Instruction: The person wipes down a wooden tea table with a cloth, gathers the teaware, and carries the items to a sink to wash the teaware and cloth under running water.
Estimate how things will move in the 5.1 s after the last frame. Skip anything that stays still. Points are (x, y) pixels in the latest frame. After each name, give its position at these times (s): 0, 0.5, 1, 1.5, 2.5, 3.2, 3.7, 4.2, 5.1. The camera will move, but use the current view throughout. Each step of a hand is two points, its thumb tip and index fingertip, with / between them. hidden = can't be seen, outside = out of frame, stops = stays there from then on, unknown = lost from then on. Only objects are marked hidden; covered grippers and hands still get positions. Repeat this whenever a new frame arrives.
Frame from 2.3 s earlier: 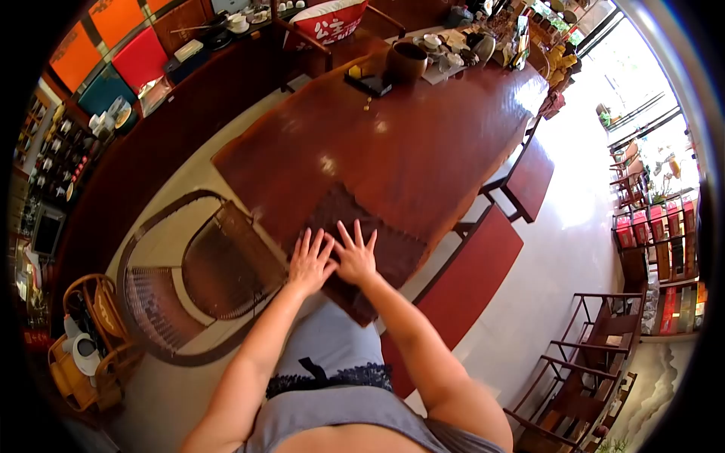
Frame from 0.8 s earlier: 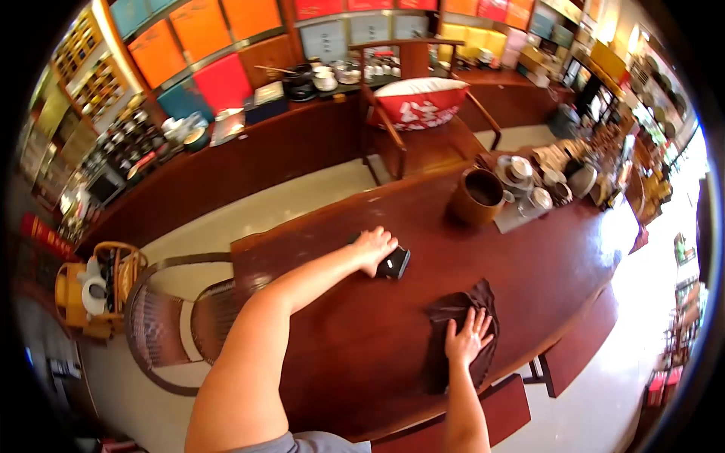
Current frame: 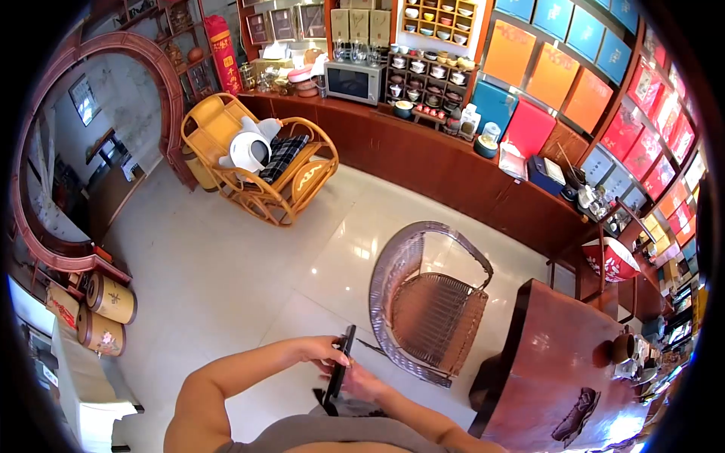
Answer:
stacked smartphones: (340, 365) (310, 208) (392, 124) (495, 153) (563, 158) (579, 164) (565, 159) (568, 150) (562, 165)
silver foil pouch: (512, 162) (512, 162) (512, 162) (512, 162) (513, 165) (551, 173) (545, 165) stops
left hand: (347, 362)/(348, 350) (313, 215)/(312, 225) (394, 133)/(392, 146) (469, 143)/(468, 145) (514, 162)/(508, 164) (556, 160)/(551, 158) (555, 170)/(553, 161) (555, 157)/(553, 159) (561, 168)/(554, 166)
right hand: (352, 373)/(333, 357) (303, 229)/(297, 233) (385, 145)/(380, 151) (487, 168)/(482, 172) (559, 166)/(564, 173) (578, 169)/(580, 178) (560, 166)/(568, 171) (568, 155)/(566, 158) (568, 184)/(568, 189)

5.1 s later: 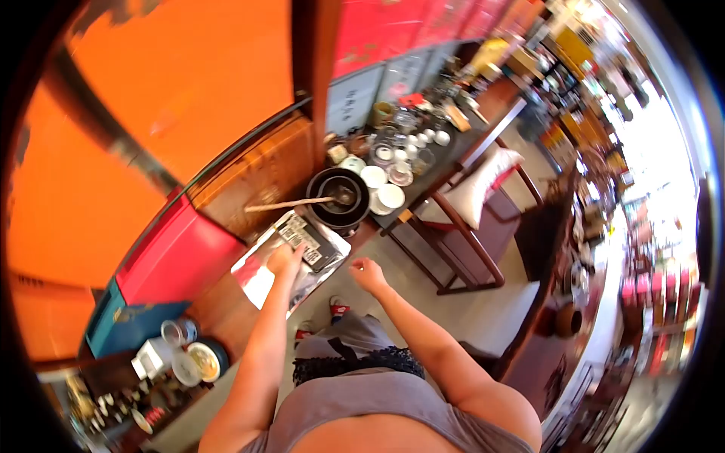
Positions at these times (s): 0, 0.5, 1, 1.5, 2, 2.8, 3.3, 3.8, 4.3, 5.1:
dark brown wiping cloth: (553, 391) (553, 391) (553, 391) (553, 391) (553, 391) (541, 362) (481, 444) (535, 414) (499, 424) outside
left hand: (304, 246)/(291, 255) (370, 360)/(373, 348) (410, 428)/(418, 417) (483, 404)/(495, 395) (535, 348)/(547, 336) (532, 351)/(547, 340) (553, 366)/(560, 360) (551, 366)/(561, 362) unknown
right hand: (349, 270)/(354, 266) (406, 396)/(407, 394) outside (464, 448)/(465, 449) (532, 408)/(528, 418) (553, 358)/(554, 359) (494, 434)/(486, 448) (543, 416)/(546, 420) (512, 414)/(509, 429) outside

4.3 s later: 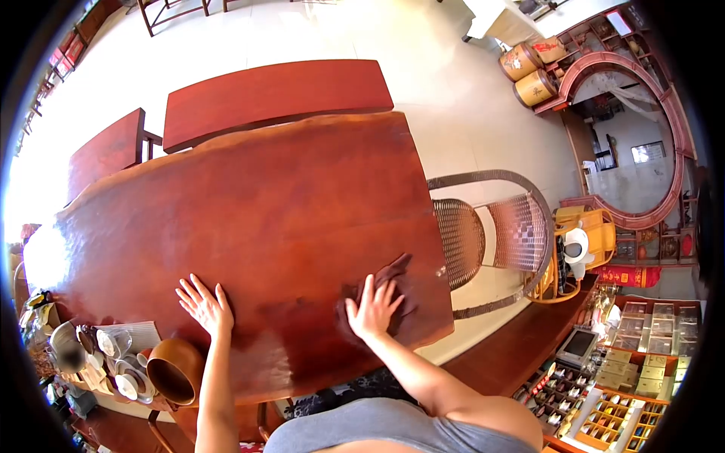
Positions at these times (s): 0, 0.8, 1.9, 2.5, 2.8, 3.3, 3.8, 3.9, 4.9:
dark brown wiping cloth: (378, 299) (389, 143) (426, 317) (286, 368) (388, 319) (330, 156) (157, 196) (153, 218) (199, 227)
right hand: (352, 302)/(374, 276) (394, 108)/(400, 114) (404, 313)/(426, 299) (290, 392)/(282, 383) (376, 330)/(382, 309) (306, 149)/(322, 128) (136, 220)/(132, 194) (138, 245)/(131, 222) (175, 242)/(167, 219)

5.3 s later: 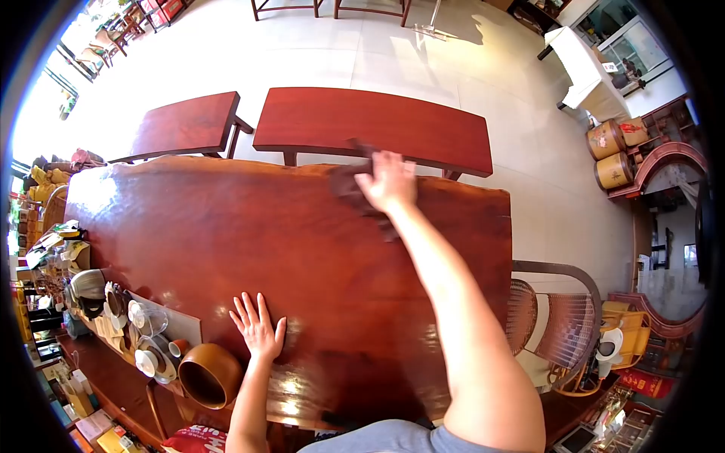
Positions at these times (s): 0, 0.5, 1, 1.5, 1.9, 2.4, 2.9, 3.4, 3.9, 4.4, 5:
dark brown wiping cloth: (368, 187) (442, 280) (236, 295) (295, 417) (418, 372) (346, 394) (198, 337) (287, 423) (251, 378) stops
large round brown bowl: (210, 375) (210, 375) (210, 375) (213, 367) (251, 313) (284, 291) stops
small gold scissors: (192, 385) (192, 385) (192, 385) (192, 385) (192, 385) (192, 385) (192, 385) (191, 386) (216, 387) (219, 388) (172, 382)
folded reddish-brown tea towel: (171, 383) (171, 383) (171, 383) (171, 383) (171, 383) (171, 383) (171, 383) (171, 383) (171, 383) (164, 383) (156, 386)
left hand: (282, 320)/(257, 295) (281, 319)/(255, 299) (254, 420)/(237, 408) (213, 388)/(210, 379) (246, 344)/(244, 335) (281, 326)/(272, 319) (219, 423)/(211, 415) (194, 404)/(187, 400) (215, 402)/(216, 398) (175, 393)/(172, 390) (169, 397)/(167, 393)
right hand: (364, 176)/(381, 154) (418, 272)/(443, 255) (218, 304)/(210, 281) (306, 424)/(293, 421) (430, 362)/(438, 339) (341, 387)/(342, 367) (198, 333)/(192, 316) (289, 429)/(274, 417) (250, 363)/(242, 349) (217, 397)/(219, 393) (177, 392)/(180, 390)

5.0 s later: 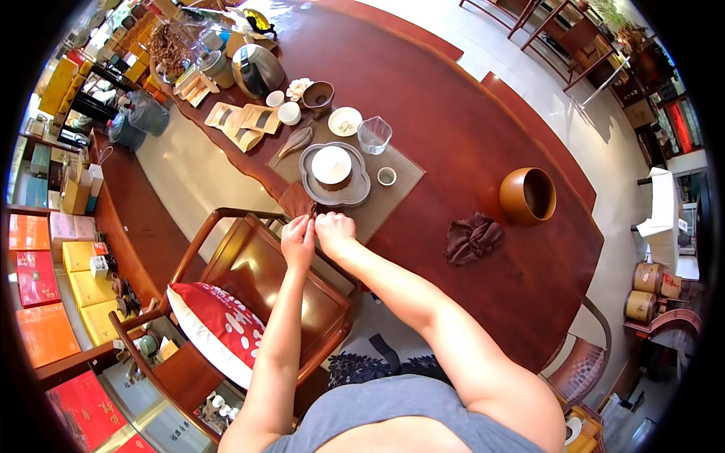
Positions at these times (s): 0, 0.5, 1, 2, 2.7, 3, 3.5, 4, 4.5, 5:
dark brown wiping cloth: (473, 239) (472, 239) (452, 146) (442, 195) (440, 181) (420, 256) (457, 198) (450, 205) (421, 213) (474, 198)
small gold scissors: (316, 212) (323, 219) (330, 227) stops
folded reddish-brown tea towel: (296, 202) (307, 206) (314, 208) stops
white gaiwan lid: (332, 164) (332, 164) (332, 164) (331, 165) (312, 151) (326, 154) (332, 161) (331, 161) (336, 165) (392, 178)
white gaiwan cup: (333, 170) (333, 170) (333, 170) (333, 170) (333, 170) (333, 170) (333, 170) (332, 167) (336, 170) (391, 182)
left hand: (311, 222)/(308, 217) (339, 238)/(335, 223) (391, 202)/(382, 189) (324, 170)/(309, 157) (300, 133)/(318, 139) (312, 137)/(333, 138) (333, 162)/(326, 149) (334, 167)/(321, 134) (340, 181)/(335, 136) (397, 195)/(397, 155)
right hand: (321, 224)/(326, 224) (471, 245)/(491, 232) (447, 152)/(456, 136) (425, 211)/(438, 189) (431, 187)/(438, 174) (421, 265)/(410, 253) (445, 207)/(453, 192) (446, 215)/(443, 202) (408, 226)/(411, 209) (465, 201)/(472, 189)

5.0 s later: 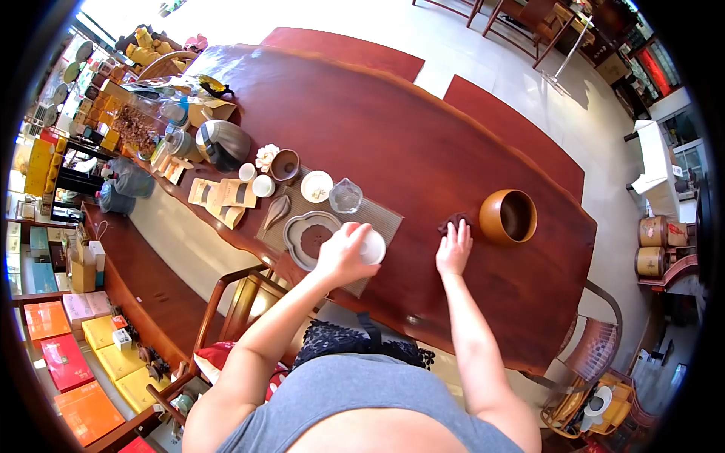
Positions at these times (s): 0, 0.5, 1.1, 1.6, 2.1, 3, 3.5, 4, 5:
dark brown wiping cloth: (455, 228) (483, 289) (473, 255) (475, 263) stops
white gaiwan lid: (368, 246) (433, 235) (431, 236) (431, 236) (431, 236) (431, 235) (429, 235) (425, 236) (289, 251)
white gaiwan cup: (368, 249) (432, 239) (431, 238) (431, 238) (431, 238) (431, 238) (429, 237) (425, 238) (289, 255)
white porcelain tea bowl: (317, 186) (317, 186) (317, 186) (316, 187) (297, 215) (410, 255) (408, 258) (405, 259) (287, 254)
left hand: (374, 266)/(368, 226) (433, 253)/(435, 219) (353, 212)/(344, 189) (320, 204)/(325, 170) (298, 234)/(297, 193) (421, 269)/(404, 238) (404, 256)/(399, 254) (407, 259)/(392, 238) (281, 245)/(290, 225)
right hand: (446, 238)/(451, 224) (479, 302)/(480, 289) (472, 268)/(482, 250) (335, 212)/(348, 172) (341, 205)/(345, 168) (433, 241)/(438, 231) (442, 231)/(448, 233) (435, 233)/(440, 229) (281, 226)/(288, 222)

